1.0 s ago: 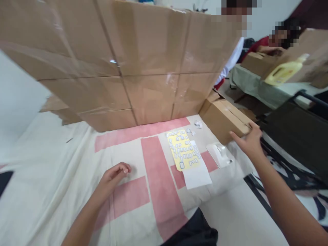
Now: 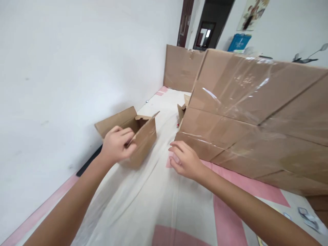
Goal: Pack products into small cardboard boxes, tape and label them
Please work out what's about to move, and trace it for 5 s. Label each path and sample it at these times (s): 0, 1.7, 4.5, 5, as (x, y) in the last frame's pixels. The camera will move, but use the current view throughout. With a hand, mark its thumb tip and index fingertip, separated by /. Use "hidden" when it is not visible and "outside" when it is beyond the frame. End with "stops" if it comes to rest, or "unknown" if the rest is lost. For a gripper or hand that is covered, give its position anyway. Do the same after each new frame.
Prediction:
small brown cardboard box: (132, 137) (112, 149) outside outside
left hand: (134, 140)/(126, 143) (119, 173)/(121, 178) outside outside/(167, 206)

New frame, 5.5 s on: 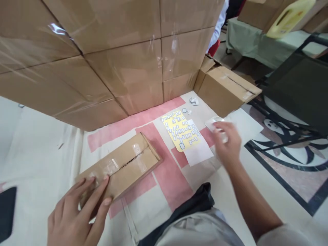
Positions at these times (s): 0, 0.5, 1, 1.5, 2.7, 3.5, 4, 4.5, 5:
small brown cardboard box: (120, 169) (123, 168) (123, 168) (123, 166) (130, 172) (119, 199) (120, 172) (119, 173) (122, 168)
strip of clear tape: hidden (226, 126) (230, 127) (229, 132) (221, 144) (115, 236) (112, 171) (112, 175) (111, 169)
left hand: (108, 202)/(107, 177) (104, 196)/(103, 178) (104, 193)/(103, 176) (102, 192)/(101, 176) (108, 196)/(104, 183) outside (111, 185)/(105, 186) (103, 187)/(100, 193) (113, 177)/(101, 160)
right hand: (213, 132)/(208, 128) (223, 126)/(231, 130) (230, 125)/(239, 131) (232, 132)/(245, 137) (222, 146)/(225, 150) (173, 160)/(173, 156) (143, 165)/(132, 154) stops

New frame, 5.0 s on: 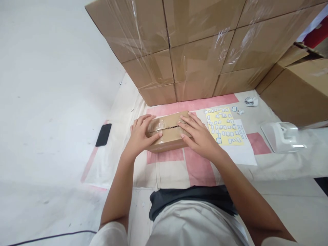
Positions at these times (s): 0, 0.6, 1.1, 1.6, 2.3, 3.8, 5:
small brown cardboard box: (167, 131) (166, 131) (163, 132) (163, 132) (163, 132) (156, 130) hidden
small white label sticker: hidden hidden hidden (228, 131) (195, 128) hidden hidden
left hand: (161, 133)/(157, 120) (151, 122)/(151, 117) (221, 167)/(225, 156) (223, 158)/(225, 147) (191, 142)/(193, 133) (168, 146)/(176, 133) (170, 144)/(176, 144)
right hand: (182, 134)/(177, 125) (187, 135)/(183, 122) (236, 134)/(231, 131) (229, 133)/(229, 136) (196, 125)/(198, 127) (173, 150)/(173, 121) unknown

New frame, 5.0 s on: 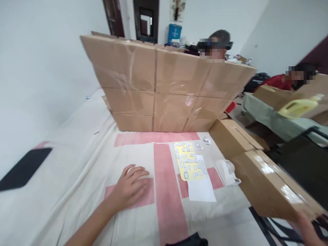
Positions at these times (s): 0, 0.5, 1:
small brown cardboard box: (107, 103) (101, 102) (66, 103)
left hand: (140, 182)/(147, 183) (104, 108)/(107, 111) (78, 102)/(80, 103)

